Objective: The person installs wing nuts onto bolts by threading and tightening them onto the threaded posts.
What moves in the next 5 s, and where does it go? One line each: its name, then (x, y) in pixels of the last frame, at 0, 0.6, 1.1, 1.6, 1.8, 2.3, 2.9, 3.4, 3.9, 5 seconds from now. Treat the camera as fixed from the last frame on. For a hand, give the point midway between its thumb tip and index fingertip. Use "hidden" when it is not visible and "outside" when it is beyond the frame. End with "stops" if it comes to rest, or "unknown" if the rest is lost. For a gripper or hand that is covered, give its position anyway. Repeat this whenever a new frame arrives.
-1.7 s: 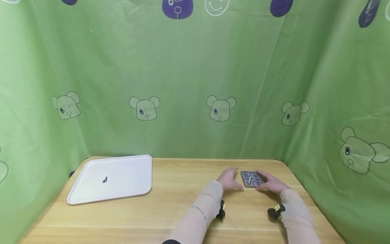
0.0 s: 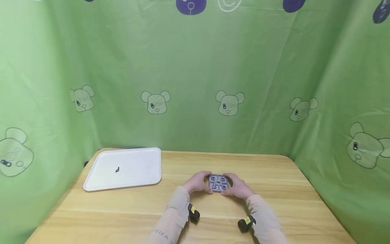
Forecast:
gray square bolt board: (218, 183) (203, 184) (200, 184) (200, 184) (200, 183) (200, 184) (199, 183) (200, 183) (200, 183) hidden
left hand: (221, 181) (206, 182) (203, 182) (190, 167) (177, 160) (140, 156) (129, 163) (126, 167) (128, 170) (130, 169)
right hand: (231, 182) (216, 182) stops

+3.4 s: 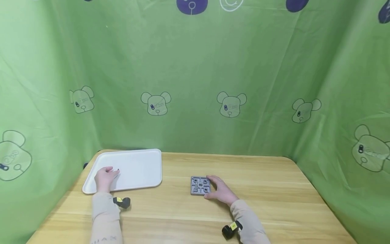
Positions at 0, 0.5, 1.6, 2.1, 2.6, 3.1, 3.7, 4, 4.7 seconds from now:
small black wing nut: (118, 171) (118, 171) (119, 169) (125, 159) (141, 155) (159, 156) (178, 161) (186, 166) (195, 177)
left hand: (126, 169) (128, 172) (130, 171) (136, 161) (151, 157) (169, 158) (187, 163) (195, 168) (204, 178)

